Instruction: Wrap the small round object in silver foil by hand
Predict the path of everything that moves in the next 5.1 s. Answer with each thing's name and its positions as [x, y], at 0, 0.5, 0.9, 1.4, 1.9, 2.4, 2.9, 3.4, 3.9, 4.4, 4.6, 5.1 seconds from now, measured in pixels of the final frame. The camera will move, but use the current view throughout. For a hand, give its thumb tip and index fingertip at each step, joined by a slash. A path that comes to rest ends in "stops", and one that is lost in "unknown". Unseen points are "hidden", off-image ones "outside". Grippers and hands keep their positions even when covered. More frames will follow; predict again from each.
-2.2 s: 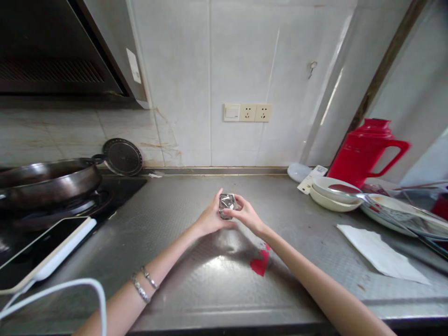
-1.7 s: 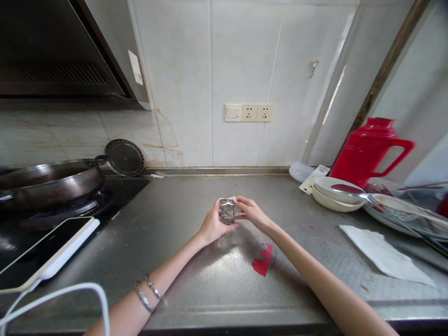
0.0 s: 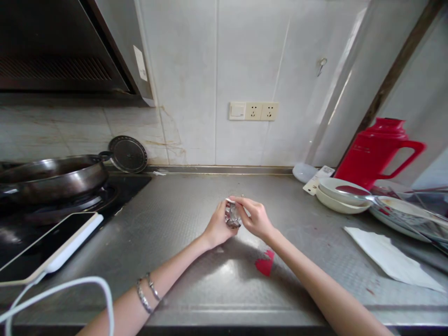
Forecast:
small round object wrapped in silver foil: [232, 215] [231, 214] [228, 211] [233, 211] [230, 213] [227, 209] [227, 205] [224, 204] [227, 211] [227, 208] [227, 208] [226, 204]
small flat white pad: [230, 201] [228, 204] [225, 211] [235, 196] [229, 204] [227, 205] [236, 194] [231, 200] [223, 208] [227, 206] [240, 190] [231, 194]
left hand: [237, 227]/[234, 205] [241, 226]/[235, 200] [242, 224]/[232, 201] [245, 225]/[235, 203] [243, 226]/[233, 207] [241, 220]/[236, 212] [241, 215]/[233, 207] [237, 215]/[229, 203] [240, 221]/[234, 204] unknown
right hand: [238, 206]/[227, 200] [238, 213]/[224, 204] [237, 215]/[225, 209] [241, 199]/[234, 198] [239, 211]/[228, 203] [238, 216]/[226, 205] [245, 199]/[237, 195] [241, 205]/[232, 201] [236, 214]/[221, 207] [239, 210]/[227, 205] [245, 195]/[239, 193] [232, 210]/[229, 194]

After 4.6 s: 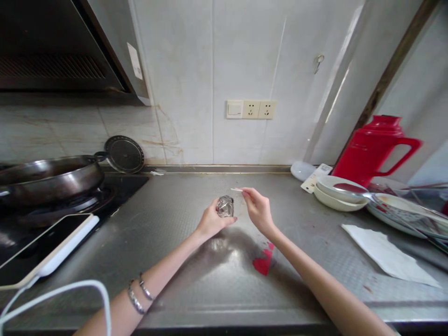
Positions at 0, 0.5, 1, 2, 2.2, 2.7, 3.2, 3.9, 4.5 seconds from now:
small flat white pad: [237, 189] [228, 193] [234, 194] [230, 198] [223, 201] [217, 212] [229, 198] [226, 201] [228, 197]
left hand: [235, 219]/[228, 203] [235, 214]/[226, 197] [238, 232]/[222, 191] [236, 229]/[228, 201] [235, 228]/[228, 205] [232, 222]/[223, 197] [236, 229]/[229, 201] [235, 224]/[225, 198] [238, 225]/[225, 199]
right hand: [242, 194]/[236, 193] [229, 210]/[226, 193] [233, 201]/[230, 195] [235, 202]/[226, 200] [234, 207]/[223, 201] [233, 216]/[219, 210] [237, 204]/[227, 200] [237, 207]/[225, 202] [240, 205]/[228, 199]

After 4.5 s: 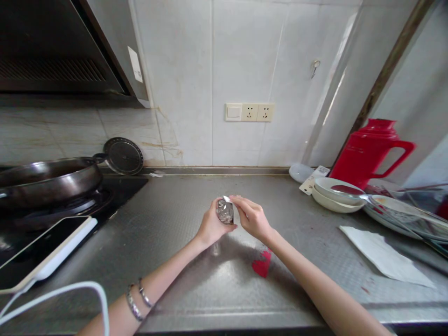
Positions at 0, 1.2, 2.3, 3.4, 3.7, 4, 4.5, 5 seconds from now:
small flat white pad: [227, 199] [224, 201] [221, 209] [218, 212] [228, 197] [225, 200] [220, 204] [232, 194]
left hand: [237, 227]/[225, 201] [234, 222]/[225, 205] [235, 222]/[228, 211] [233, 220]/[227, 213] [237, 222]/[229, 209] [236, 220]/[228, 208] [232, 215]/[226, 208] [236, 220]/[228, 209]
right hand: [239, 207]/[228, 201] [237, 208]/[227, 205] [235, 213]/[223, 209] [236, 219]/[220, 213] [238, 203]/[229, 199] [237, 209]/[226, 202] [238, 217]/[221, 208] [238, 197]/[233, 196]

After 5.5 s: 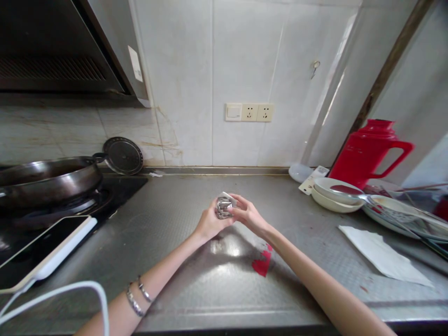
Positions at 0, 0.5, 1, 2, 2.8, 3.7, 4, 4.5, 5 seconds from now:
small flat white pad: [227, 195] hidden hidden [235, 192] [220, 208] [224, 201] [222, 205] [231, 194] [225, 199]
left hand: [235, 219]/[226, 200] [238, 232]/[220, 190] [239, 227]/[228, 200] [236, 222]/[223, 199] [236, 228]/[231, 203] [236, 224]/[229, 203] [234, 222]/[229, 207] [237, 222]/[229, 204] [235, 222]/[227, 204]
right hand: [229, 209]/[226, 196] [235, 198]/[228, 201] [233, 200]/[229, 203] [242, 199]/[234, 196] [234, 212]/[223, 210] [235, 212]/[224, 205] [236, 218]/[221, 210] [239, 200]/[231, 196] [236, 210]/[223, 203]

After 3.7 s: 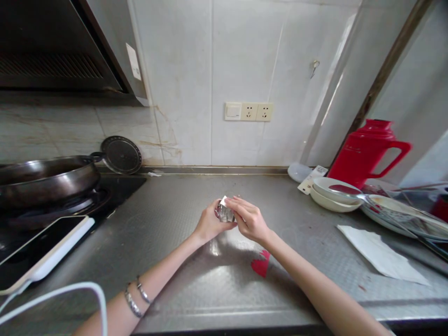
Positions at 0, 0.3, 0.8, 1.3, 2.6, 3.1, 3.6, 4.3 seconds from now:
small flat white pad: [223, 201] [222, 205] [231, 193] [224, 199] [217, 208] [222, 201] stops
left hand: [236, 223]/[228, 203] [234, 221]/[228, 207] [237, 222]/[228, 204] [234, 222]/[226, 203] [228, 215]/[224, 207] [232, 221]/[228, 208] [234, 217]/[227, 208] [232, 209]/[228, 206]
right hand: [235, 212]/[224, 204] [235, 218]/[221, 210] [238, 200]/[230, 196] [235, 209]/[223, 203] [235, 216]/[218, 210] [234, 216]/[216, 210] [237, 207]/[227, 199] [233, 210]/[223, 203]

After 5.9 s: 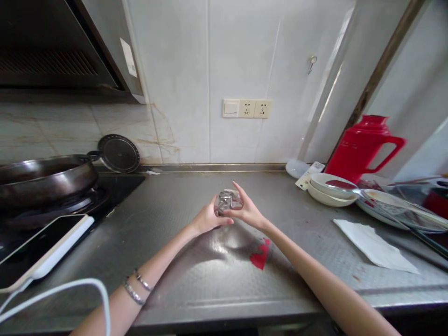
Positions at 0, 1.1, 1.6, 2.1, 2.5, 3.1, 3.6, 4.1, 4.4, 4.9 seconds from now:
small round object wrapped in silver foil: [227, 202] [221, 207] [224, 211] [224, 213] [225, 211] [223, 210] [221, 206] [221, 207] [219, 204] [222, 209]
small flat white pad: hidden [231, 197] [223, 200] [221, 203] [229, 195] [219, 200] [231, 191] [226, 198] [226, 198] [221, 200]
right hand: [225, 213]/[232, 182] [233, 196]/[229, 191] [230, 206]/[218, 200] [230, 209]/[217, 204] [234, 197]/[224, 195] [231, 210]/[217, 201] [239, 195]/[230, 191] [233, 204]/[223, 196] [235, 204]/[223, 196] [231, 209]/[217, 202]

